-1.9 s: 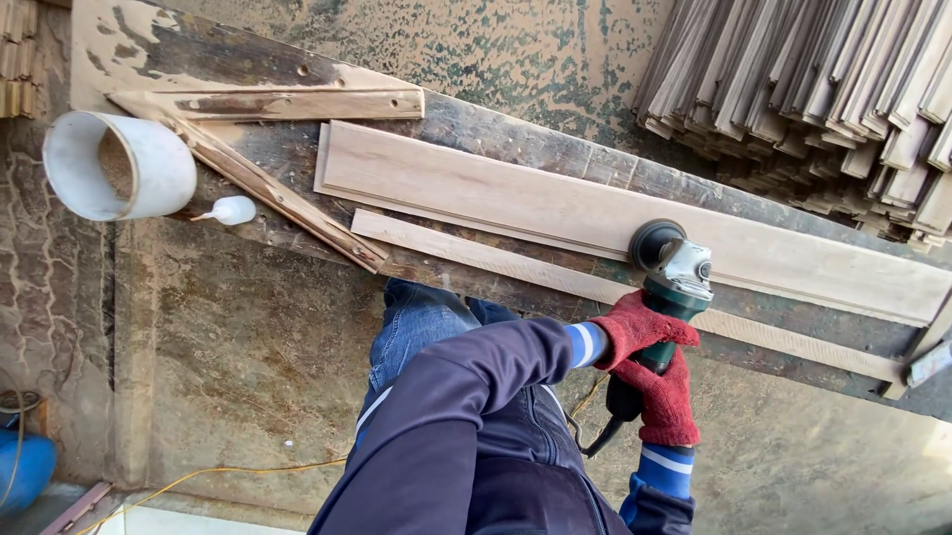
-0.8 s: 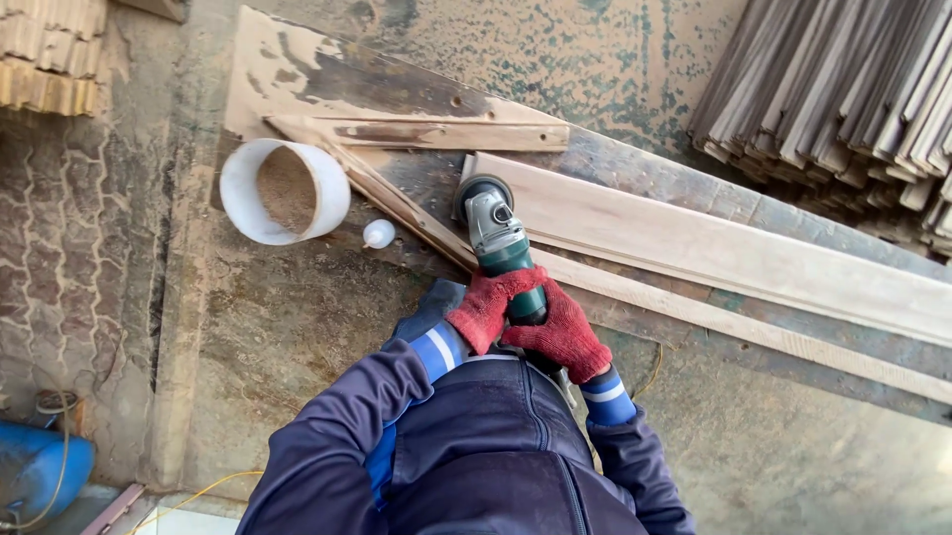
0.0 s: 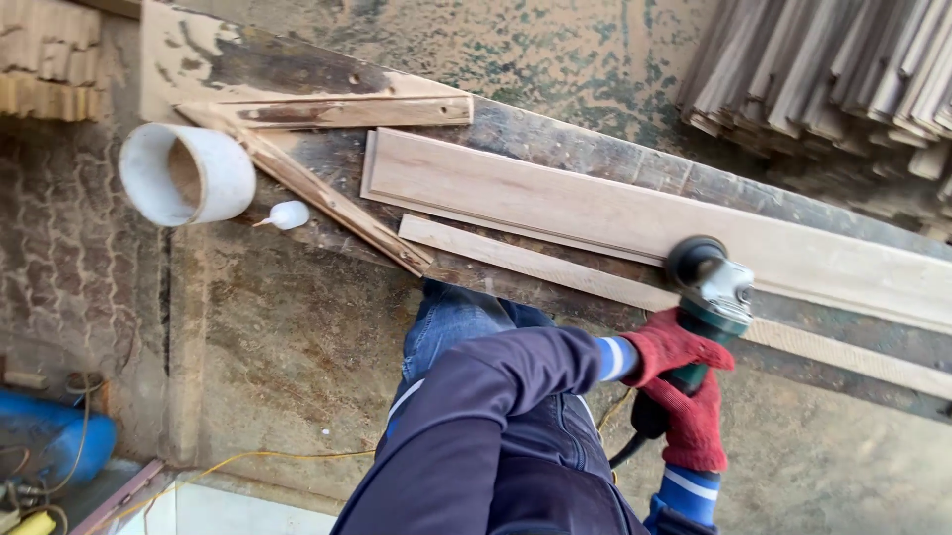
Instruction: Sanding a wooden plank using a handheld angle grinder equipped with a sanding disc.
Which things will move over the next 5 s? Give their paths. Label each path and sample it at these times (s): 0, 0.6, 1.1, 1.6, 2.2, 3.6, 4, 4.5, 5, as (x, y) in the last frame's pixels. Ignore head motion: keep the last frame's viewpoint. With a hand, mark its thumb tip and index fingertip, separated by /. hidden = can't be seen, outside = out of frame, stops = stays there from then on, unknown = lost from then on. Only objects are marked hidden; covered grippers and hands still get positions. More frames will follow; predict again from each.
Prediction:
green angle grinder with sanding disc: (705, 324) (541, 262) (437, 228) (656, 266) (823, 380) (733, 311) (742, 322) (634, 286) (655, 266)
wide pale wooden plank: (654, 226) (654, 226) (654, 226) (654, 226) (623, 217) (668, 226) stops
left hand: (707, 377)/(717, 349) (578, 280)/(566, 262) (473, 225)/(471, 223) (697, 295)/(669, 267) (725, 224)/(731, 191) (766, 340)/(742, 311) (779, 353)/(752, 324) (670, 308)/(647, 282) (603, 249)/(595, 223)
right hand: (655, 384)/(674, 361) (501, 336)/(537, 293) (440, 302)/(468, 232) (620, 333)/(646, 293) (754, 415)/(776, 398) (679, 370)/(708, 345) (685, 379)/(715, 356) (599, 356)/(628, 317) (604, 313)/(635, 293)

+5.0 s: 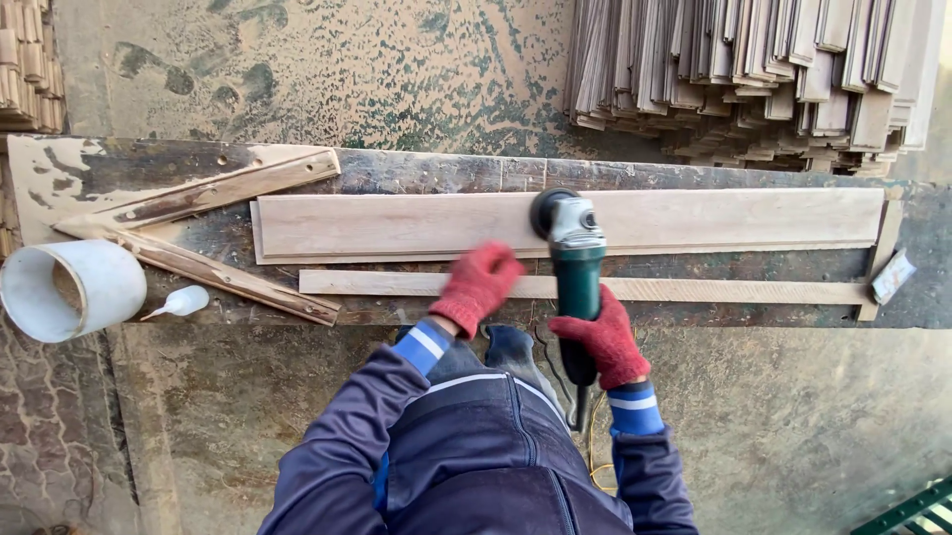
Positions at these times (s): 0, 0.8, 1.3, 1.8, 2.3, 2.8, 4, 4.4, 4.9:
green angle grinder with sanding disc: (576, 270) (639, 286) (574, 283) (614, 288) (604, 282) (603, 284) (566, 282) (642, 288) (677, 298)
wide pale wooden plank: (568, 223) (557, 232) stops
left hand: (526, 266)/(517, 244) (477, 213)/(473, 193) (472, 212)/(468, 194) stops
right hand: (539, 325)/(567, 299) (593, 333)/(625, 307) (531, 334)/(565, 299) (568, 336)/(602, 303) (559, 333)/(591, 298) (559, 337)/(591, 303) (536, 338)/(563, 293) (597, 338)/(623, 306) (631, 341)/(660, 317)

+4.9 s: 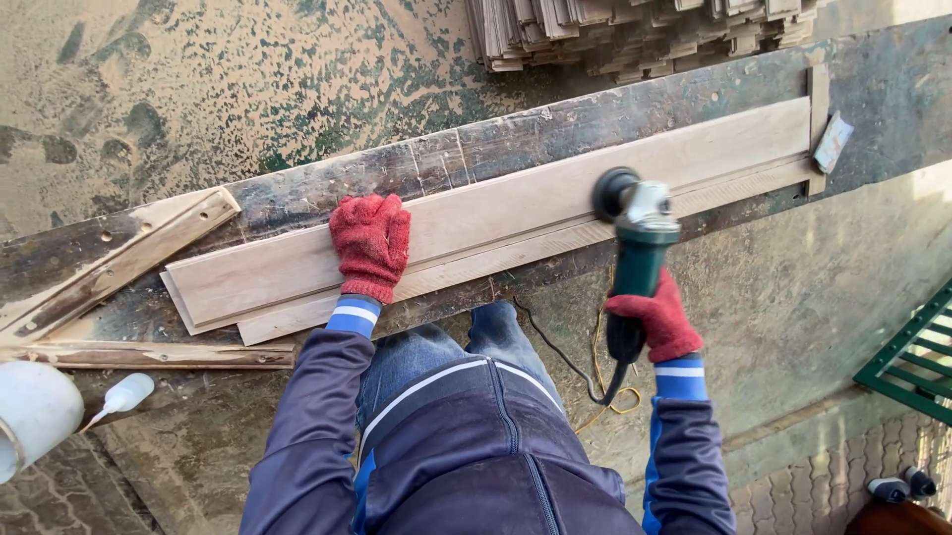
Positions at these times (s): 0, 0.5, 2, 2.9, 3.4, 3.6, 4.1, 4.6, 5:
green angle grinder with sanding disc: (637, 253) (484, 292) (720, 210) (503, 269) (497, 280) (498, 274) (422, 298) (524, 260) (400, 301)
wide pale wooden plank: (497, 213) (506, 206) (506, 207) (520, 193) (510, 194) (504, 195) (513, 191) (511, 191) (505, 192)
left hand: (410, 214)/(400, 196) (413, 203)/(403, 202) (417, 201)/(406, 200) (353, 219)/(346, 201) (344, 218)/(342, 205) (340, 212)/(340, 206) (316, 190)/(346, 201) (316, 191)/(341, 209) (287, 171)/(338, 190)
right hand: (603, 307)/(625, 274) (484, 357)/(492, 294) (679, 255)/(699, 232) (483, 337)/(503, 284) (478, 352)/(495, 295) (477, 347)/(499, 293) (431, 368)/(436, 294) (500, 331)/(521, 278) (410, 369)/(411, 295)

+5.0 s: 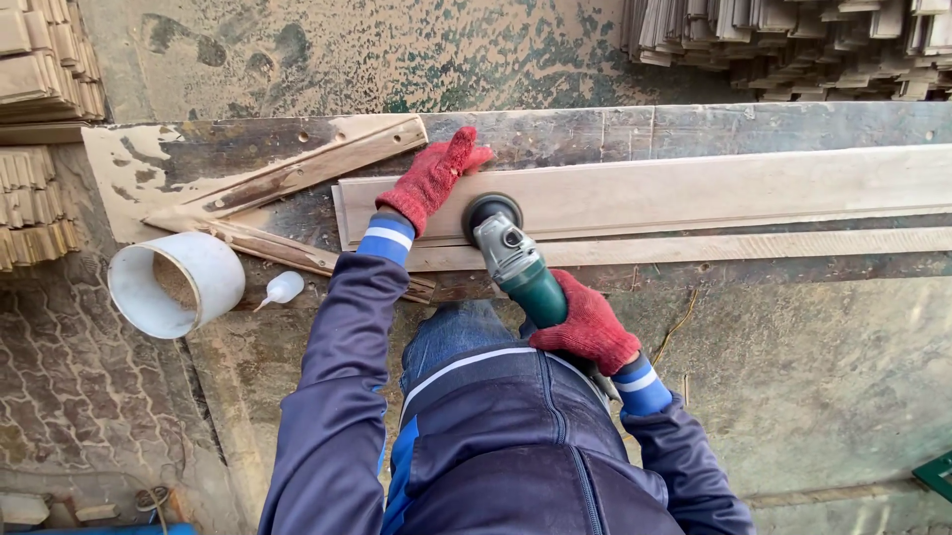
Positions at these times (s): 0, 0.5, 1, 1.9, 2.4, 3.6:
green angle grinder with sanding disc: (528, 278) (528, 281) (739, 257) (709, 257) (839, 264) (924, 270)
wide pale wooden plank: (672, 195) (669, 193) (659, 194) (658, 208) (644, 214) (636, 217)
left hand: (471, 129)/(496, 158) (475, 130)/(495, 160) (502, 165)/(475, 186) (498, 189)/(472, 201) (498, 193)/(469, 203) (587, 201)/(586, 176)
right hand: (527, 344)/(537, 275) (520, 348)/(536, 283) (686, 308)/(716, 280) (684, 317)/(697, 267) (789, 309)/(813, 277) (873, 314)/(889, 289)

